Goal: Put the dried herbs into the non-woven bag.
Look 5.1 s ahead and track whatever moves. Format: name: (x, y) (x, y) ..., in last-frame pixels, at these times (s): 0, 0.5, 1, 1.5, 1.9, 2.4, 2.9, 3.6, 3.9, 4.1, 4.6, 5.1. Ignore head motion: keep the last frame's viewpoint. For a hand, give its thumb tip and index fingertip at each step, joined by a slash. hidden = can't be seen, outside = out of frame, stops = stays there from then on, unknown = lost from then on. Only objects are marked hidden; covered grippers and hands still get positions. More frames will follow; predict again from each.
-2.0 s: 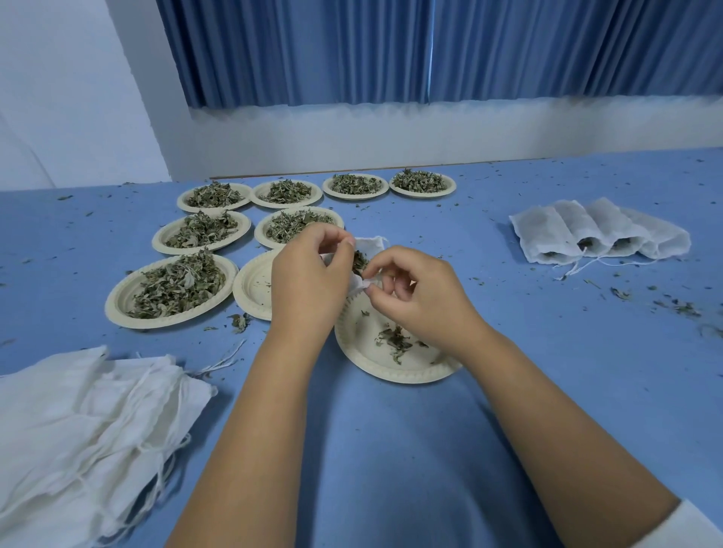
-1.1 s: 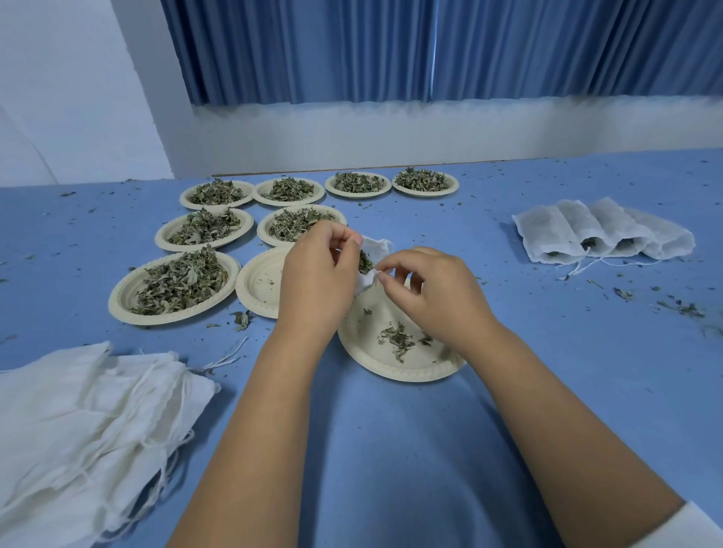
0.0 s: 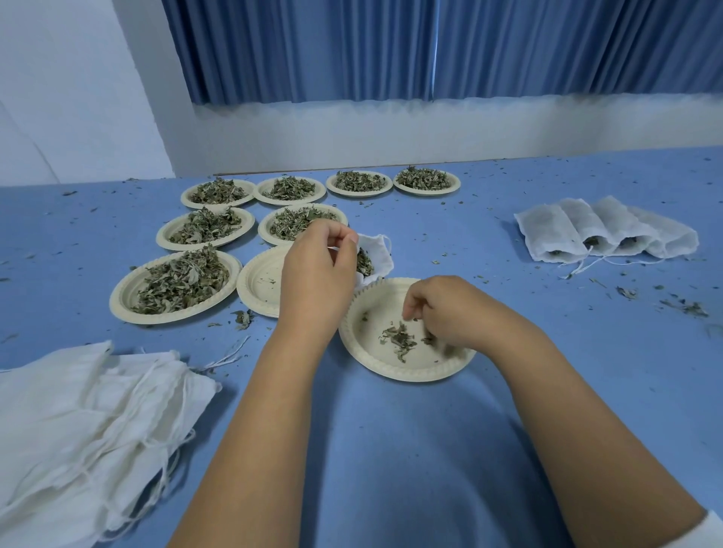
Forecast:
white non-woven drawstring bag: (371, 258) (372, 257) (372, 259) (371, 259) (375, 267) (382, 276) (376, 264) (372, 258) stops
pinch of dried herbs: (400, 339) (400, 339) (387, 336) (384, 329) (389, 268) (389, 270) (376, 267) hidden hidden hidden hidden hidden
dried herb crumbs: hidden hidden hidden hidden hidden hidden (394, 341) (394, 341) (383, 327) (370, 324) (377, 301) (386, 270)
left hand: (347, 232)/(352, 234) (347, 233)/(354, 236) (349, 233)/(354, 236) (348, 233)/(354, 235) (367, 238)/(374, 240) (381, 249)/(388, 250) (364, 236)/(370, 238) (350, 232)/(356, 231) stops
right hand: (437, 304)/(403, 317) (411, 318)/(392, 327) (372, 354)/(361, 339) (377, 337)/(365, 340) (384, 271)/(381, 263) (381, 273)/(387, 268) (388, 268)/(371, 261) (392, 336)/(382, 322) (385, 325)/(371, 320) (374, 321)/(365, 314) (364, 322)/(362, 333) (387, 271)/(386, 272)

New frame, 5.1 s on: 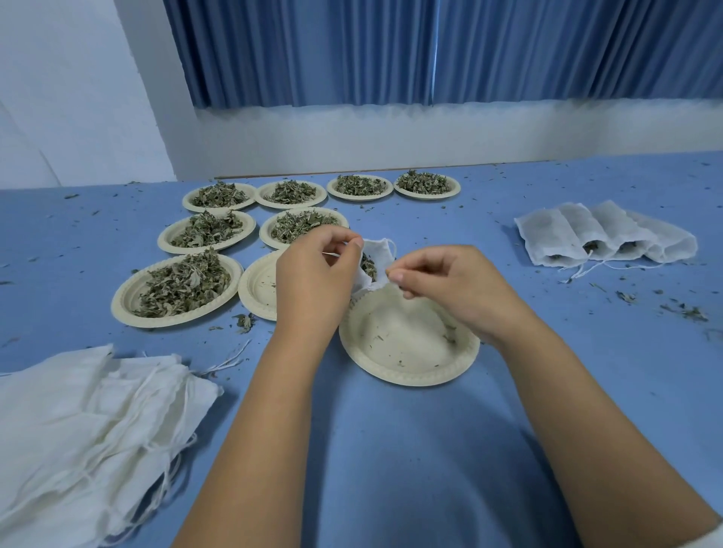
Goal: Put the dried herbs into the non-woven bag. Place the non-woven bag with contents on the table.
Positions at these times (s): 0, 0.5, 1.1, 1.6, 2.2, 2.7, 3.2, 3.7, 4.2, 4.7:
white non-woven drawstring bag: (374, 263) (375, 270) (384, 266) (397, 271) (399, 257) (424, 260) (471, 226) (510, 236) (508, 230) (513, 229)
left hand: (355, 236)/(361, 235) (363, 240)/(370, 241) (367, 242)/(373, 244) (388, 248)/(394, 252) (400, 251)/(384, 221) (408, 262)/(415, 236) (492, 252)/(476, 229) (509, 248)/(501, 231) (504, 256)/(504, 245) (486, 265)/(489, 254)
right hand: (389, 275)/(388, 276) (383, 273)/(371, 264) (367, 273)/(380, 281) (375, 273)/(386, 283) (393, 257)/(401, 260) (422, 225)/(413, 258) (492, 244)/(490, 238) (531, 253)/(536, 247) (514, 242)/(511, 239) (473, 252)/(461, 248)

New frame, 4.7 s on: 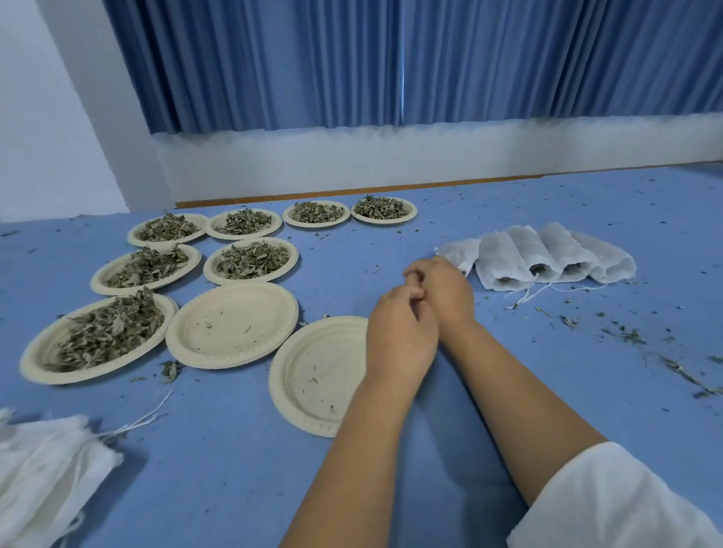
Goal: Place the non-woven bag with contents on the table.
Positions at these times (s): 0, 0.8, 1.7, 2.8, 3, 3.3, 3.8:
beige paper plate: (332, 374) (356, 367) (232, 317) (245, 310) (245, 301) (249, 275) (242, 269)
beige paper plate: (232, 324) (232, 324) (232, 324) (238, 316) (238, 306) (241, 281) hidden
paper plate of dried herbs: (251, 262) (251, 262) (251, 262) (290, 261) (321, 267) (342, 283) (331, 318)
left hand: (420, 299)/(425, 287) (302, 309)/(312, 301) (255, 331)/(265, 338) (250, 347)/(270, 323) (244, 336)/(259, 309) (250, 330)/(251, 311) (251, 316)/(261, 314)
right hand: (417, 281)/(406, 277) (357, 318)/(350, 320) (281, 306)/(281, 306) (312, 277)/(315, 271) (339, 285)/(342, 280) (357, 306)/(359, 299) (343, 357)/(345, 347)

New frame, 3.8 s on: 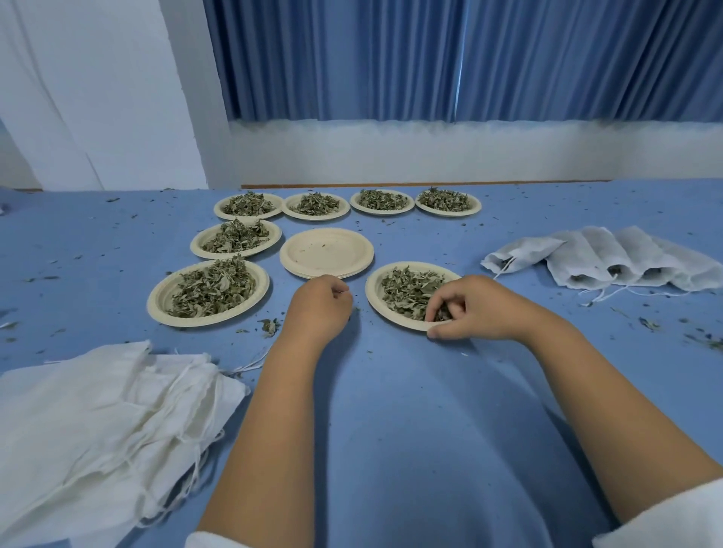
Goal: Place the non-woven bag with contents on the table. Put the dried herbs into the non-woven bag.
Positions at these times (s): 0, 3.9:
paper plate of dried herbs: (417, 295) (378, 342)
left hand: (342, 287)/(348, 286) (276, 278)/(291, 273)
right hand: (426, 332)/(429, 322) (377, 222)/(371, 210)

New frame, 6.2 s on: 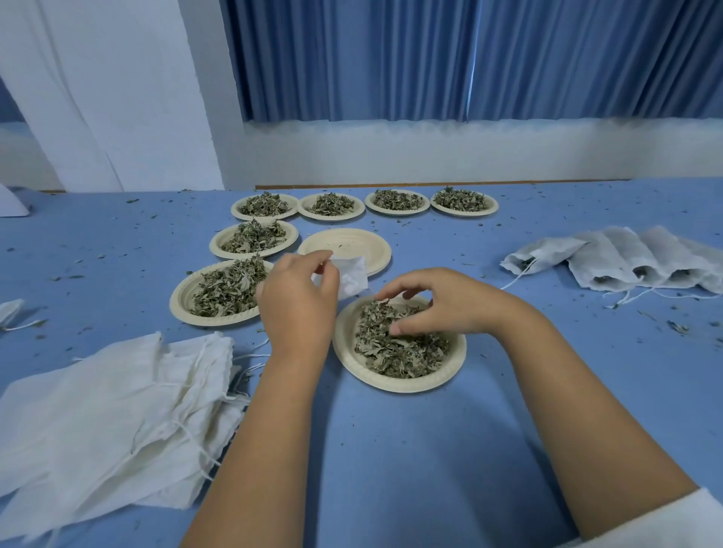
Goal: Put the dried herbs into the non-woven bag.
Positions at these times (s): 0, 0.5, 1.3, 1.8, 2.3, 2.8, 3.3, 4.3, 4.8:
white non-woven drawstring bag: (346, 277) (352, 275) (354, 276) (364, 282) (370, 285) (376, 293) (380, 297) (379, 294) (375, 288)
clump of dried herbs: hidden (377, 322) (381, 308) (407, 264) (396, 273) (396, 287) (385, 281) (379, 290) (376, 295)
left hand: (324, 263)/(328, 249) (340, 273)/(341, 260) (343, 263)/(342, 256) (346, 265)/(348, 257) (354, 264)/(358, 264) (371, 269)/(375, 274) (369, 267)/(373, 273) (368, 269)/(383, 276) (357, 268)/(363, 270)
right hand: (388, 331)/(375, 305) (377, 341)/(359, 303) (389, 313)/(382, 296) (399, 271)/(406, 253) (385, 283)/(395, 273) (390, 296)/(393, 290) (386, 284)/(392, 272) (378, 286)/(375, 291) (377, 316)/(390, 297)

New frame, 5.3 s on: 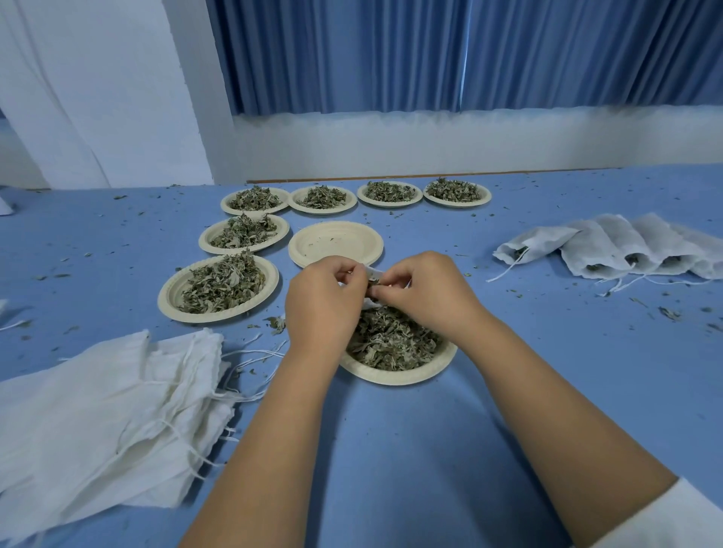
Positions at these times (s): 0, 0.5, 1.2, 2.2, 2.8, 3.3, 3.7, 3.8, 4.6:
white non-woven drawstring bag: (369, 287) (366, 287) (343, 266) (349, 271) (362, 285) (290, 290) (290, 303) (290, 299) (374, 285)
clump of dried herbs: hidden hidden (373, 313) (380, 299) (383, 279) (386, 285) (378, 284) stops
left hand: (355, 265)/(367, 272) (356, 267)/(370, 272) (314, 249)/(325, 250) (325, 255)/(331, 255) (347, 261)/(354, 264) (370, 269)/(377, 277) (366, 268)/(375, 273) (364, 269)/(377, 271) (356, 264)/(367, 266)
right hand: (369, 288)/(375, 292) (376, 288)/(357, 291) (358, 326)/(368, 306) (368, 303)/(366, 289) (371, 276)/(373, 270) (373, 286)/(368, 283) (376, 284)/(377, 276) (372, 284)/(375, 276) (384, 271)/(373, 270)

